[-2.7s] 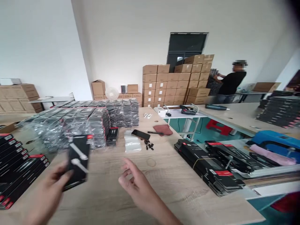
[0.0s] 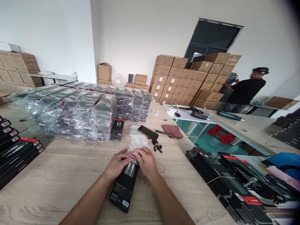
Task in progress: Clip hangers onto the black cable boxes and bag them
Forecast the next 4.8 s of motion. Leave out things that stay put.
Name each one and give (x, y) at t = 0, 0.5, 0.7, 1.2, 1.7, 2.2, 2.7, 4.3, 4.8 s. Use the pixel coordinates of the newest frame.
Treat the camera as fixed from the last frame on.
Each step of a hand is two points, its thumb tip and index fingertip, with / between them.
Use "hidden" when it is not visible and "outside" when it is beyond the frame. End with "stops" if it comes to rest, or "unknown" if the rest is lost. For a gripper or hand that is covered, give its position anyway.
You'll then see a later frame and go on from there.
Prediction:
black cable box: (125, 184) (126, 182) (126, 181) (125, 178) (127, 191) (127, 189) (127, 181) (140, 161) (140, 155)
clear plastic bag: (133, 154) (132, 157) (133, 157) (132, 152) (139, 156) (136, 156) (138, 150) (140, 144) (139, 150)
left hand: (133, 158)/(133, 159) (133, 159)/(132, 159) (131, 160)/(130, 159) (130, 158)/(130, 159) (133, 170)/(132, 154) (135, 168)/(131, 156) (131, 160)/(134, 154) unknown
right hand: (137, 152)/(134, 150) (134, 158)/(134, 160) (137, 154)/(137, 156) (141, 153)/(138, 152) (141, 152)/(139, 153) (139, 154)/(137, 157) (145, 154)/(142, 153) (142, 154)/(142, 153) (141, 171)/(142, 159)

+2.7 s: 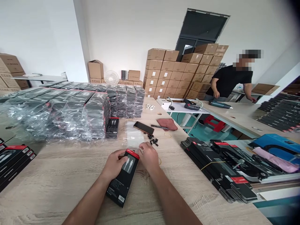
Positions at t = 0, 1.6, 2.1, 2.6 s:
black cable box: (123, 178) (134, 157) (133, 151) (132, 155)
clear plastic bag: (133, 146) (134, 139) (132, 146) (132, 152)
right hand: (141, 149)/(138, 149) (137, 150)/(138, 149) (137, 167)/(137, 154) (133, 161)/(132, 154)

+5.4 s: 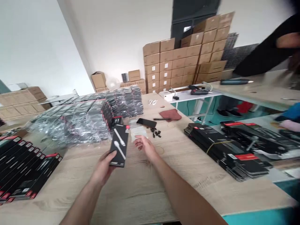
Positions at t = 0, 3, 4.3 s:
right hand: (139, 136)/(134, 138) (137, 127)/(138, 129) unknown

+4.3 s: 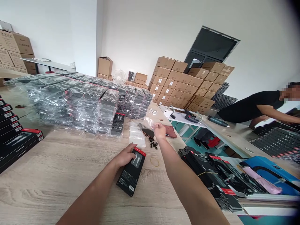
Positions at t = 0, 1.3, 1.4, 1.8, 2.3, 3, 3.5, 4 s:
black cable box: (132, 171) (126, 170) (125, 170) (123, 170) (122, 171) (121, 169) (119, 176) (121, 175)
left hand: (135, 157)/(138, 145) (132, 151)/(130, 153) (131, 151)/(131, 153) (130, 151)/(130, 154) (128, 152)/(129, 154) (127, 152)/(128, 154) (127, 159)/(125, 145) (130, 161)/(126, 150)

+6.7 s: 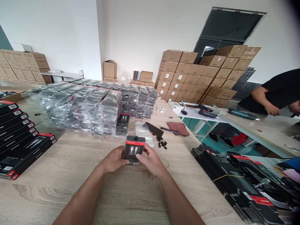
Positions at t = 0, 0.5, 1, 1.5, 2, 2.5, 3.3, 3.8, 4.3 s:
black cable box: (134, 150) (148, 142) (125, 121) stops
black cable box: (29, 149) (29, 149) (29, 149) (34, 148) (95, 156) (129, 164) (128, 178) stops
clear plastic bag: (134, 149) (146, 145) (125, 123) stops
clear plastic bag: hidden hidden hidden hidden hidden hidden (142, 134) (142, 135) (152, 115)
left hand: (132, 162)/(133, 153) (138, 152)/(138, 157) (121, 127)/(120, 131) (48, 149)/(42, 138) (89, 153)/(90, 146) (125, 139)/(136, 141) (132, 157)/(135, 151) stops
right hand: (137, 155)/(137, 146) (153, 140)/(151, 141) (142, 148)/(140, 148) (140, 149)/(137, 149) (140, 150)/(138, 155) (134, 166)/(131, 172) (141, 135)/(140, 137) (139, 138)/(140, 139) (146, 120)/(145, 122)

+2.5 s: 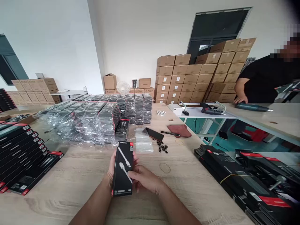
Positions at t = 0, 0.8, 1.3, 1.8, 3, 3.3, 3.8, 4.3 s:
black cable box: (123, 168) (125, 184) (124, 183) (124, 184) (128, 179) (128, 178) (127, 176) (127, 188)
clear plastic bag: hidden (140, 140) (140, 140) (147, 120) (134, 151) (134, 154) (138, 148) (139, 152)
left hand: (121, 145)/(132, 147) (130, 163)/(133, 157) (129, 164)/(133, 157) (130, 164)/(133, 157) (133, 158)/(136, 158) (133, 157)/(134, 159) (132, 158)/(131, 161) (133, 168)/(134, 159)
right hand: (129, 170)/(128, 178) (139, 140)/(138, 142) (138, 143)/(138, 145) (142, 125)/(142, 127) (137, 153)/(138, 156) (136, 160)/(137, 158) (145, 153)/(143, 152) (143, 154)/(142, 154)

